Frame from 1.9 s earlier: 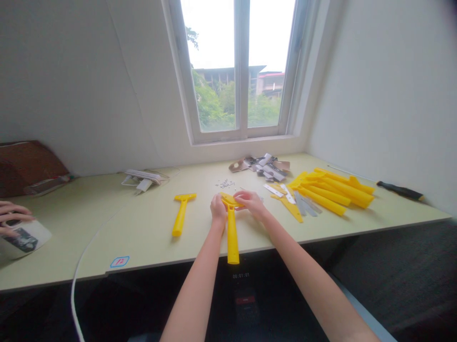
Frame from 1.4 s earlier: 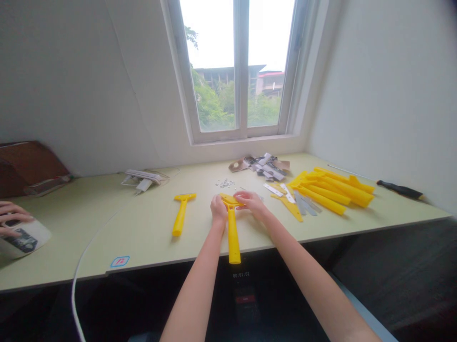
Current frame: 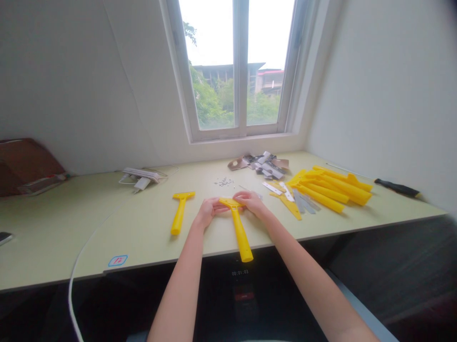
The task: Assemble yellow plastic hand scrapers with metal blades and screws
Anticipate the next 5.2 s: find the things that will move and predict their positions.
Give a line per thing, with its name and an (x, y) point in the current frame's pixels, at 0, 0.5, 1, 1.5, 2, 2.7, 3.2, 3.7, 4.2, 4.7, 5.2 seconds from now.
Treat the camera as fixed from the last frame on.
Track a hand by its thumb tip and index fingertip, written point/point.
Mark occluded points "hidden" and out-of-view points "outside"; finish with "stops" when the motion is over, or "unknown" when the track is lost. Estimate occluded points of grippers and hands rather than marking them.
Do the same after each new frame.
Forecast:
yellow plastic scraper with metal blade: (238, 226) (238, 224) (228, 222) (223, 222) stops
left hand: (222, 200)/(228, 200) (223, 196)/(228, 197) (229, 198)/(232, 199) (229, 201)/(233, 203) stops
right hand: (234, 200)/(233, 200) (235, 198)/(234, 197) (233, 196)/(231, 194) (234, 197)/(230, 196) (234, 199)/(230, 196) (234, 201)/(230, 197) (238, 187)/(234, 185) (237, 187)/(235, 189) (225, 192)/(224, 193) (227, 196)/(226, 196) (227, 196)/(226, 195)

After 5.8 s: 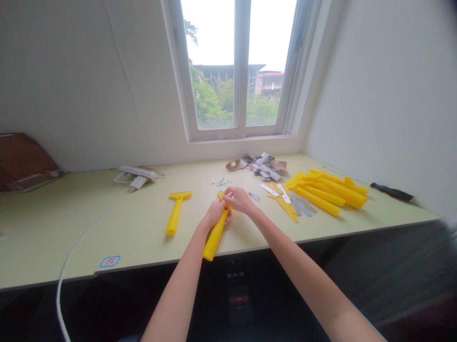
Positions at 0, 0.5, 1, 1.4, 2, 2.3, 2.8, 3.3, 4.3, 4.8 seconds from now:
right hand: (225, 197)/(224, 199) (225, 196)/(224, 197) (228, 189)/(224, 186) (230, 188)/(226, 185) (237, 196)/(234, 197) (241, 200)/(237, 200) (239, 196)/(237, 195) (233, 203)/(230, 200) stops

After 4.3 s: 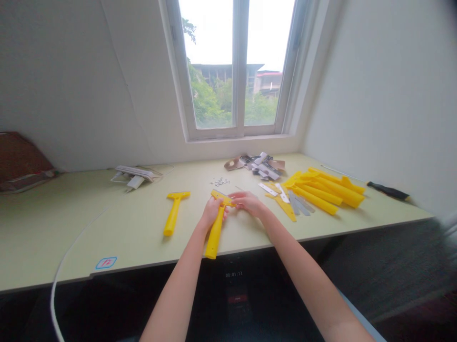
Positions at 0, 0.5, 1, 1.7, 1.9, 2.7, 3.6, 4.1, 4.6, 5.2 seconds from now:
yellow plastic scraper with metal blade: (217, 222) (217, 223) (217, 223) (217, 225) (217, 226) (216, 222) (219, 221) (220, 217) (219, 217) (219, 212)
left hand: (223, 199)/(224, 199) (222, 200)/(224, 199) (223, 200)/(225, 199) (222, 200)/(224, 201) (223, 201)/(224, 201) (223, 199)/(226, 202) (224, 202)/(218, 192) (224, 213)/(234, 198) unknown
right hand: (232, 203)/(227, 197) (232, 203)/(226, 197) (230, 200)/(227, 197) (223, 185)/(220, 183) (224, 184)/(221, 185) (239, 190)/(234, 190) (232, 197)/(232, 202) (233, 197)/(231, 201) (238, 186)/(234, 195) (238, 187)/(238, 187)

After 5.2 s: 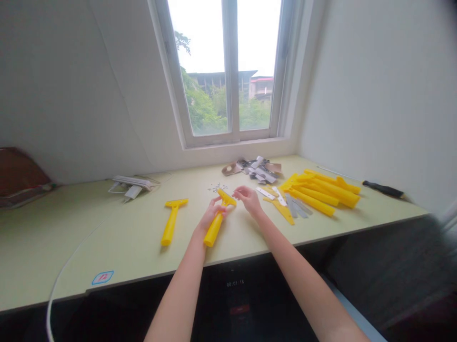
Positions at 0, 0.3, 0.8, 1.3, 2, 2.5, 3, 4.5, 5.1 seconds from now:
small clear-handled screwdriver: (237, 197) (237, 197) (237, 197) (237, 197) (237, 197) (237, 197) (237, 197) (237, 197) (250, 196)
left hand: (225, 209)/(222, 196) (227, 210)/(226, 198) (227, 210)/(226, 198) (226, 210)/(226, 197) (217, 205)/(213, 194) (216, 205)/(212, 195) unknown
right hand: (235, 192)/(235, 192) (229, 195)/(228, 196) (227, 196)/(226, 196) (226, 195)/(225, 196) (246, 198)/(241, 197) (251, 196)/(246, 194) (249, 193)/(246, 194) (229, 198)/(231, 198) (252, 198)/(254, 198)

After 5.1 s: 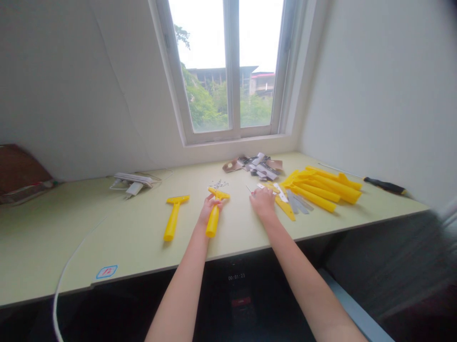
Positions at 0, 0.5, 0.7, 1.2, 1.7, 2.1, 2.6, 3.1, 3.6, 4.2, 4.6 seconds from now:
small clear-handled screwdriver: (252, 192) (244, 186) stops
right hand: (253, 195)/(254, 195) (243, 185)/(243, 186) (244, 185)/(243, 186) (242, 186)/(242, 187) (242, 186)/(243, 188) (247, 183)/(247, 183) (249, 183)/(249, 182) (247, 183)/(249, 185) stops

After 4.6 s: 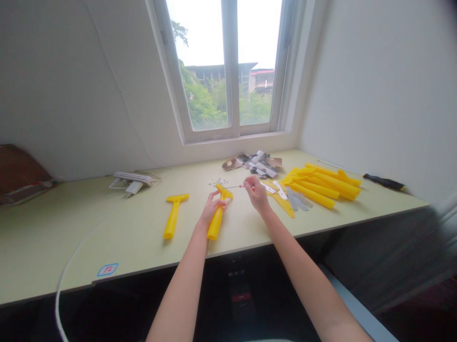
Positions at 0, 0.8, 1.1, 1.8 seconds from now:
yellow plastic scraper with metal blade: (217, 214) (218, 214) (217, 214) (207, 209)
left hand: (225, 203)/(221, 192) (226, 203)/(222, 191) (225, 203)/(221, 191) (207, 198)/(199, 193)
right hand: (246, 183)/(246, 184) (245, 183)/(245, 182) (243, 183)/(244, 185) (229, 187)/(227, 185)

